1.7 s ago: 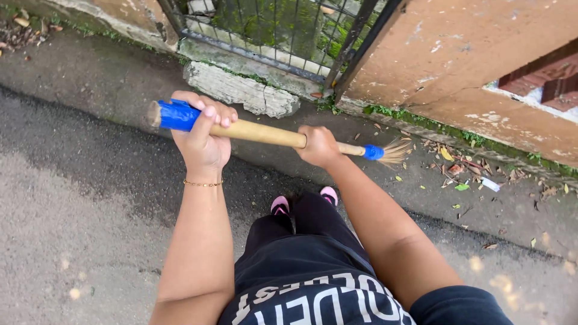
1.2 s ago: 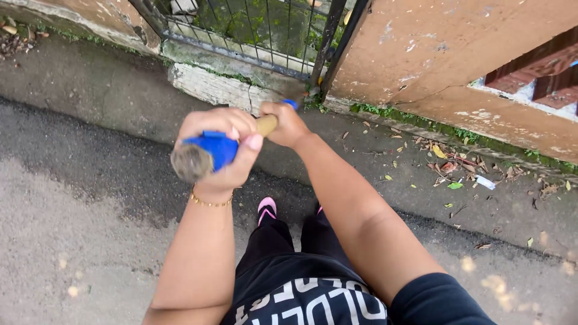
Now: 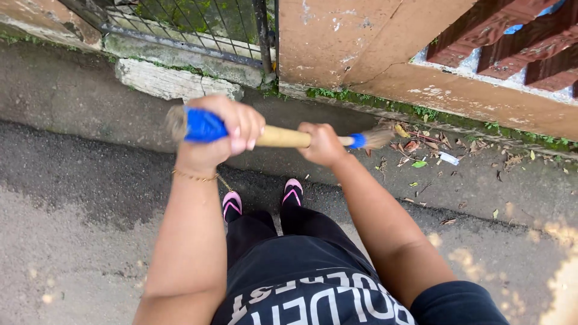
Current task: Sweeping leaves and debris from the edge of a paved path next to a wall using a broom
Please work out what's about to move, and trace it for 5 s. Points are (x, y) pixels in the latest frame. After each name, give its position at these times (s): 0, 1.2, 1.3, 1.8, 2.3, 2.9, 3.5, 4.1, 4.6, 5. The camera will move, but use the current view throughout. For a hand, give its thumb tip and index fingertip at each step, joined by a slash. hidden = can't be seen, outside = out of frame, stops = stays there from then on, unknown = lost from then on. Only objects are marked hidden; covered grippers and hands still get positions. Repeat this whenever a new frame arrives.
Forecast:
wooden broom with blue tape: (294, 138) (299, 205) (292, 230) (317, 296) (409, 273) (436, 246) (481, 276) (465, 242) outside (446, 280)
pile of dry leaves and twigs: (417, 146) (443, 221) (452, 255) outside outside outside outside outside outside outside
left hand: (245, 143)/(237, 139) (237, 221)/(222, 231) (232, 276)/(214, 286) (334, 323)/outside (393, 315)/outside (463, 284)/(449, 292) outside (474, 277)/(457, 282) outside (438, 312)/(424, 316)
right hand: (296, 146)/(299, 140) (300, 194)/(308, 185) (290, 209)/(298, 200) (293, 275)/(284, 259) (380, 250)/(386, 238) (402, 227)/(405, 219) (402, 242)/(415, 238) (434, 223)/(438, 218) (393, 287)/(402, 284) (425, 260)/(427, 252)

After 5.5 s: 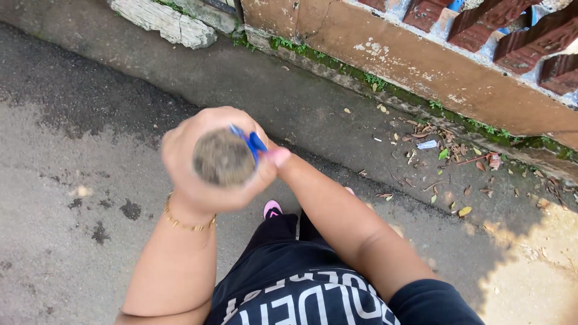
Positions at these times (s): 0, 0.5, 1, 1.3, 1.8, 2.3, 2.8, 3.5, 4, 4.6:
wooden broom with blue tape: (230, 155) (361, 140) (393, 126) (409, 133) (399, 112) (406, 122) (411, 130) (446, 198) (454, 245) (507, 231)
pile of dry leaves and twigs: (440, 152) (571, 119) outside outside outside (533, 132) (489, 150) (489, 150) (526, 180) outside
small white wrapper: (427, 144) (427, 144) (427, 144) (526, 129) (445, 154) stops
left hand: (285, 153)/(257, 134) (316, 86)/(300, 90) (432, 103)/(414, 95) (373, 86)/(362, 84) (444, 103)/(425, 105) (383, 82)/(367, 81) (448, 120)/(432, 116) outside (418, 245)/(409, 251) (564, 255)/(549, 252)
right hand: (236, 166)/(242, 158) (345, 157)/(352, 152) (359, 140)/(371, 139) (387, 149)/(393, 147) (368, 123)/(374, 118) (385, 141)/(392, 135) (382, 142)/(387, 137) (390, 189)/(394, 185) (432, 244)/(431, 237) (460, 224)/(464, 218)

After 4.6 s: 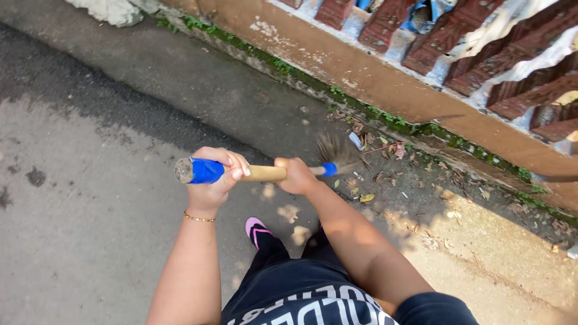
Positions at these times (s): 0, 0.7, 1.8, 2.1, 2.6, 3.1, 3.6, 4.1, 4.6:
wooden broom with blue tape: (274, 173) (331, 144) (397, 155) (412, 150) (462, 154) (474, 167) (457, 155) (457, 163) (498, 94)
pile of dry leaves and twigs: (372, 149) (482, 131) outside outside outside outside outside outside (465, 232)
small white wrapper: (356, 141) (466, 181) (483, 185) stops
left hand: (244, 170)/(232, 168) (384, 173)/(362, 168) (419, 147)/(407, 140) (413, 104)/(403, 97) outside (511, 128)/(501, 109) outside/(575, 115) (469, 126)/(469, 108) outside
right hand: (274, 179)/(280, 174) (297, 145)/(312, 144) (374, 165)/(379, 160) (389, 162)/(397, 161) (392, 164)/(410, 165) (434, 180)/(447, 177) (390, 149)/(413, 117) (428, 177)/(439, 173) (368, 127)/(373, 124)

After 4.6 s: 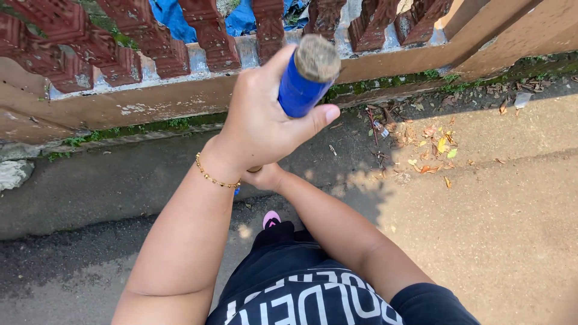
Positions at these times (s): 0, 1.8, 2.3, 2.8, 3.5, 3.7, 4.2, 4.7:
wooden broom with blue tape: (294, 99) (443, 87) (480, 86) (502, 59) (525, 52) (474, 67) (488, 67) (398, 69)
pile of dry leaves and twigs: (424, 146) (424, 146) outside outside outside outside (576, 71) (540, 75)
right hand: (241, 168)/(244, 162) (415, 90)/(432, 106) (441, 112)/(445, 107) (418, 97)/(437, 106) (482, 87)/(494, 78) (447, 77)/(459, 88) (453, 93)/(462, 85) (383, 63)/(395, 73)

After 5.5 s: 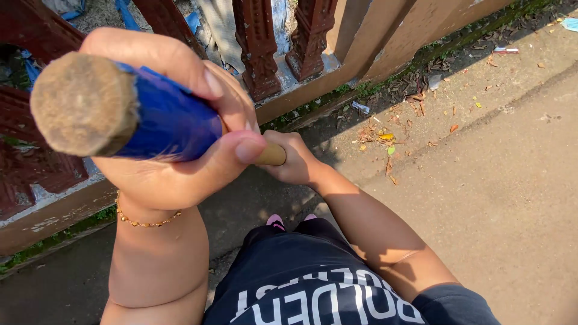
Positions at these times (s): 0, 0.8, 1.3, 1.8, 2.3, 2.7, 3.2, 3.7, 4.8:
wooden broom with blue tape: (268, 153) (385, 77) (387, 103) (432, 67) (402, 119) (421, 152) (454, 238) (486, 187) outside
pile of dry leaves and twigs: (388, 126) (513, 68) (515, 72) outside (506, 88) (573, 123) outside outside outside
small white wrapper: (360, 107) (360, 107) (360, 107) (576, 36) (439, 95) stops
left hand: (259, 124)/(216, 92) outside (499, 72)/(487, 58) outside (434, 101)/(415, 98) (451, 166)/(429, 171) (560, 248)/(539, 265) (544, 201)/(537, 218) outside
right hand: (258, 160)/(268, 147) (349, 105)/(358, 99) (363, 116)/(365, 107) (380, 102)/(385, 93) (380, 135)/(382, 131) (393, 149)/(398, 141) (398, 228)/(406, 224) (446, 190)/(444, 182) (513, 254)/(510, 248)

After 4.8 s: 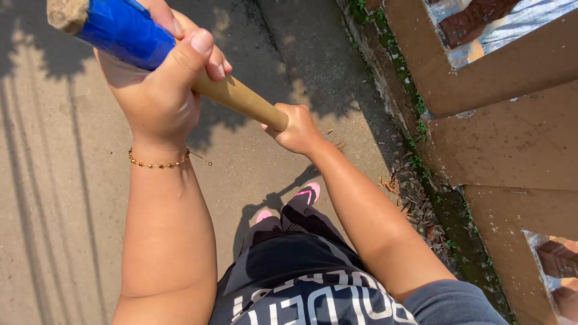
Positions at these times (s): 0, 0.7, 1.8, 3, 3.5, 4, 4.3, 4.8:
wooden broom with blue tape: (257, 108) (257, 181) (412, 247) (501, 250) (451, 160) (429, 84) (385, 104) (394, 126)
pile of dry leaves and twigs: (405, 199) (377, 264) (526, 311) (449, 269) stops
left hand: (208, 35)/(179, 40) (212, 169)/(180, 156) (427, 221)/(406, 209) outside (535, 125)/(513, 115) (517, 93)/(486, 88) (428, 92)/(409, 84) (471, 134)/(490, 82)
right hand: (266, 127)/(273, 125) (266, 182)/(278, 184) (388, 242)/(392, 240) (431, 212)/(445, 214) (402, 163)/(415, 164) (382, 93)/(391, 88) (357, 117)/(365, 110) (344, 138)/(352, 129)

